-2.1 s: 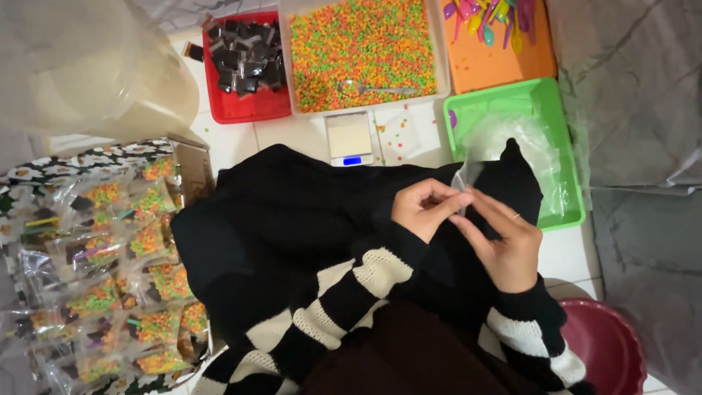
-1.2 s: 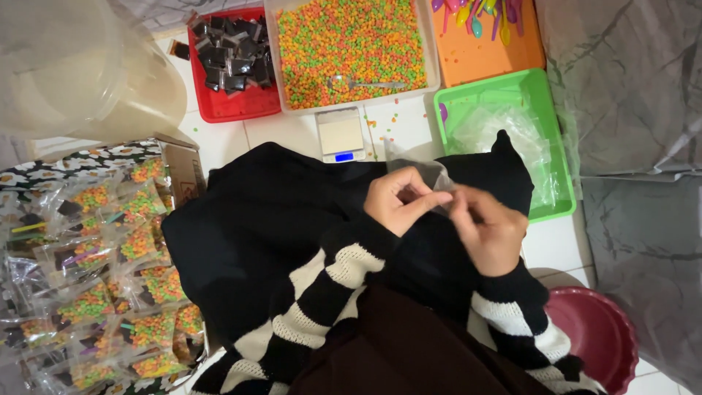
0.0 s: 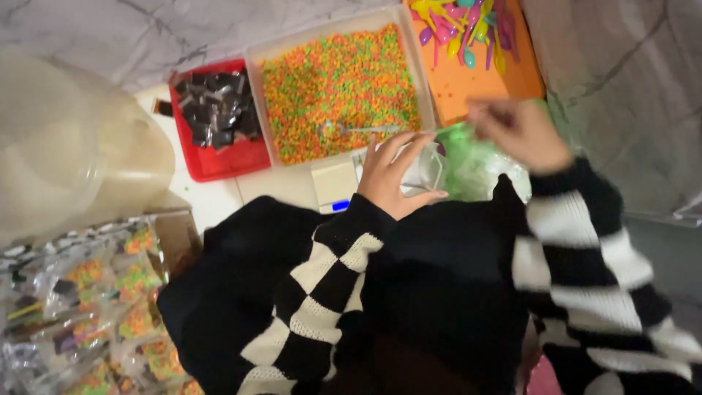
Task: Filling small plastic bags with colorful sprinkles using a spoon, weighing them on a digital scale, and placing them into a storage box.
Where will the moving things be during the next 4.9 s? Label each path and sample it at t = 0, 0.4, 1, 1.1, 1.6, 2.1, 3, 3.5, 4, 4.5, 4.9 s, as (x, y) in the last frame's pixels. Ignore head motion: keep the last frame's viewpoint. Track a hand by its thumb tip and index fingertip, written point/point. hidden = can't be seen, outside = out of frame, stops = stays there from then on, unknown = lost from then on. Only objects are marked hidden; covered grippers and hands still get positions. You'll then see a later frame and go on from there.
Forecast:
small clear plastic bag: (417, 171) (402, 131) (395, 139) (390, 137) (368, 170) (336, 180) (274, 135) (272, 137) (285, 122) (279, 130) (281, 130)
metal spoon: (358, 129) (358, 129) (358, 129) (358, 129) (358, 129) (358, 129) (339, 71) (323, 103) (311, 83) (329, 106) (339, 117)
pink plastic spoon: hidden hidden hidden (482, 27) (394, 161) (331, 177) (274, 143) hidden hidden hidden hidden
left hand: (445, 198)/(435, 133) (435, 158)/(409, 95) (427, 161)/(398, 104) (423, 162)/(391, 103) (394, 185)/(360, 133) (360, 189)/(327, 146) (298, 147)/(259, 111) (290, 143)/(256, 117) (305, 129)/(267, 105) (297, 129)/(276, 120) (302, 142)/(263, 110)
right hand: (481, 116)/(475, 116) (457, 53)/(454, 31) (458, 42)/(463, 42) (471, 46)/(473, 41) (420, 161)/(422, 158) (338, 176)/(333, 178) (371, 60)/(368, 63) (346, 90)/(343, 94) (346, 60)/(339, 69) (344, 94)/(346, 103) (362, 103)/(362, 106)

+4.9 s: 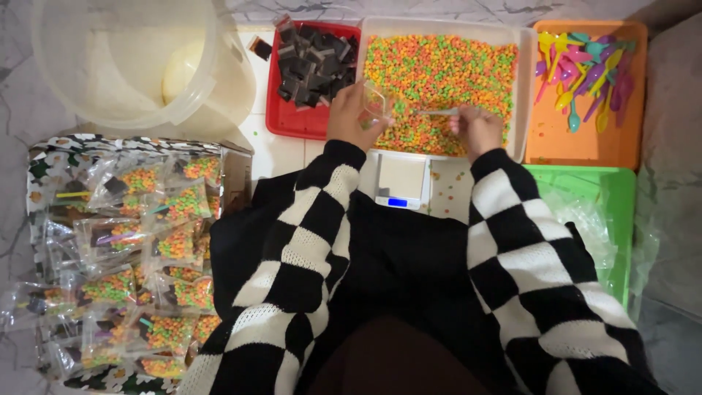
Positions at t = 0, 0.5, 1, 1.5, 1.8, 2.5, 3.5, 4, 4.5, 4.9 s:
small clear plastic bag: (375, 106) (392, 106) (371, 108) (371, 105) (388, 100) (361, 106) (379, 135) (408, 180) (406, 162) (406, 162)
metal spoon: (434, 112) (436, 85) (423, 121) (444, 94) (441, 76) (426, 123) (437, 123) stops
left hand: (389, 125)/(366, 80) (405, 124)/(385, 82) (382, 114)/(367, 85) (379, 118)/(363, 83) (400, 116)/(382, 79) (375, 115)/(352, 84) (404, 147)/(382, 119) (405, 209)/(374, 148) (290, 207)/(263, 188) (284, 207)/(258, 188)
right hand: (464, 106)/(461, 109) (466, 70)/(458, 81) (445, 116)/(438, 120) (491, 88)/(482, 88) (476, 63)/(467, 68) (459, 115)/(454, 121) (468, 136)/(503, 107) (430, 186)/(433, 181) (437, 174)/(449, 161) (459, 179)/(469, 166)

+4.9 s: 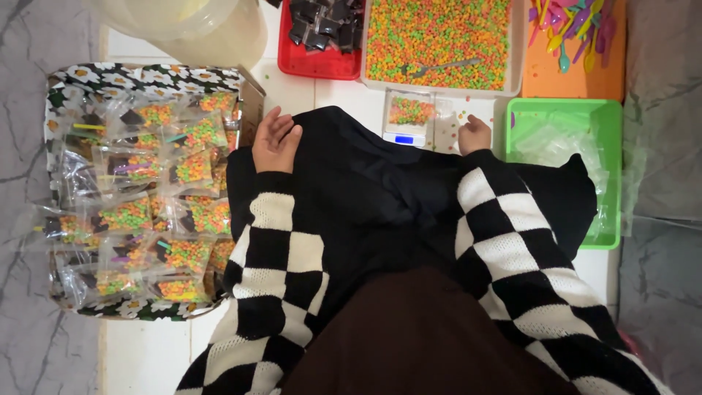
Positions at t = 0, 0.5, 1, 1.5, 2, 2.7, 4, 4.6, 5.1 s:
small clear plastic bag: (412, 111) (412, 111) (412, 111) (408, 103) (337, 89) (343, 102) (455, 244) (453, 272) (453, 280)
pink plastic spoon: (423, 115) (423, 115) (423, 115) (385, 105) (347, 95) (358, 112) hidden hidden hidden
small dark sachet: hidden hidden hidden hidden hidden (335, 34) (479, 253) (483, 287) (483, 296)
left hand: (301, 127)/(277, 109) (299, 124)/(276, 106) (305, 125)/(283, 106) (367, 146)/(338, 100) (358, 95)/(328, 65) (359, 109)/(328, 79) (460, 276)/(455, 227) (462, 292)/(457, 283) (461, 295)/(458, 288)
right hand: (463, 126)/(472, 115) (464, 129)/(470, 115) (456, 128)/(463, 116) (426, 108)/(432, 108) (340, 34)/(336, 33) (339, 54)/(337, 52) (444, 282)/(436, 273) (473, 269)/(481, 254) (471, 274)/(478, 263)

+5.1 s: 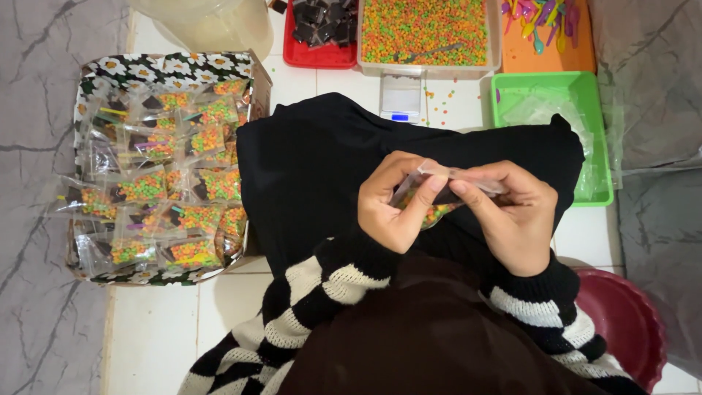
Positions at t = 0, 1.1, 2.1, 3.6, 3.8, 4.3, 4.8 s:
small clear plastic bag: (441, 193) (416, 189) (141, 199) hidden hidden hidden hidden
small clear plastic bag: hidden hidden hidden (582, 64) (519, 70) (494, 87) (467, 83)
small dark sachet: (466, 192) (427, 186) hidden hidden hidden hidden hidden
left hand: (444, 178)/(440, 174) (432, 212)/(431, 177) (142, 176)/(112, 190) (509, 108)/(506, 95) (514, 85)/(510, 88) (494, 109)/(488, 104) (488, 114)/(475, 120)
right hand: (456, 185)/(461, 175) (446, 181)/(454, 175) (564, 155)/(552, 147) (600, 77)/(605, 74) (544, 80)/(545, 76) (491, 106)/(508, 77) (497, 111)/(489, 102)

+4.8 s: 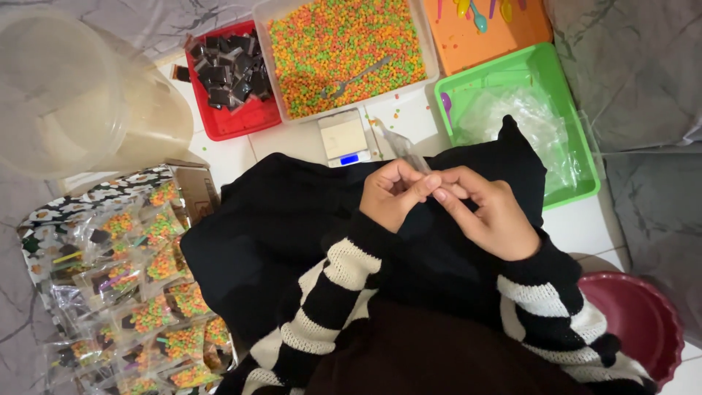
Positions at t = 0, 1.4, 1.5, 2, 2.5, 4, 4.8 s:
small clear plastic bag: (404, 151) (430, 109) (419, 99) (412, 85) (398, 92) (296, 88) (275, 92)
metal spoon: (360, 77) (360, 77) (360, 77) (360, 77) (360, 77) (361, 97) (340, 80)
teal plastic spoon: (477, 16) (477, 16) (477, 16) (486, 24) (446, 50) (290, 100) (270, 107)
left hand: (438, 177)/(426, 181) (453, 137)/(445, 73) (445, 126)/(426, 57) (433, 103)/(402, 55) (421, 108)/(390, 55) (317, 100)/(273, 66) (293, 101)/(255, 75)
right hand: (443, 194)/(431, 183) (454, 121)/(455, 102) (487, 52)/(482, 60) (487, 33)/(498, 24) (448, 56)/(457, 53) (378, 95)/(377, 76) (352, 67)/(352, 76)

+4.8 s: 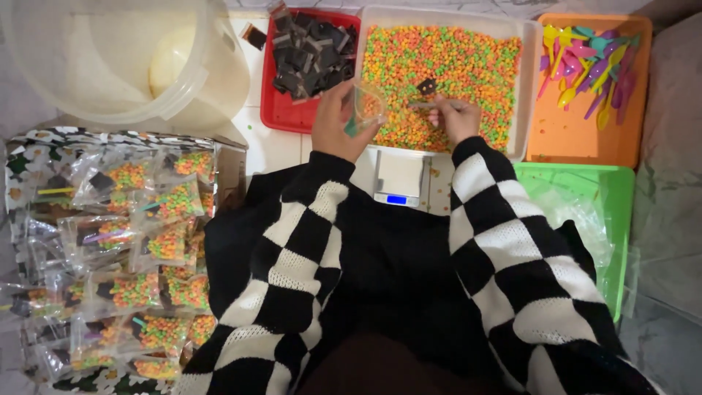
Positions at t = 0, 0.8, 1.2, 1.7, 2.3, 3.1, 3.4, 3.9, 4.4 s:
small clear plastic bag: (365, 109) (391, 97) (371, 105) (377, 104) (380, 96) (384, 100) (389, 105) (366, 106) (395, 98)
metal spoon: (421, 106) (454, 74) (429, 110) (441, 95) (468, 113) (452, 72) (461, 74) (427, 128) (461, 74)
teal plastic spoon: (353, 122) (381, 107) (363, 113) (365, 113) (374, 102) hidden hidden hidden hidden
left hand: (380, 124)/(353, 83) (403, 113)/(380, 74) (385, 119)/(363, 88) (388, 125)/(363, 83) (390, 103)/(377, 87) (401, 118)/(369, 77) (403, 115)/(376, 81) (390, 120)/(350, 82) (410, 118)/(377, 75)
right hand: (440, 97)/(435, 106) (483, 69)/(480, 77) (447, 101)/(440, 109) (475, 85)/(472, 92) (481, 100)/(475, 106) (492, 57)/(479, 68) (486, 67)/(478, 79) (445, 118)/(439, 124) (490, 54)/(482, 69)

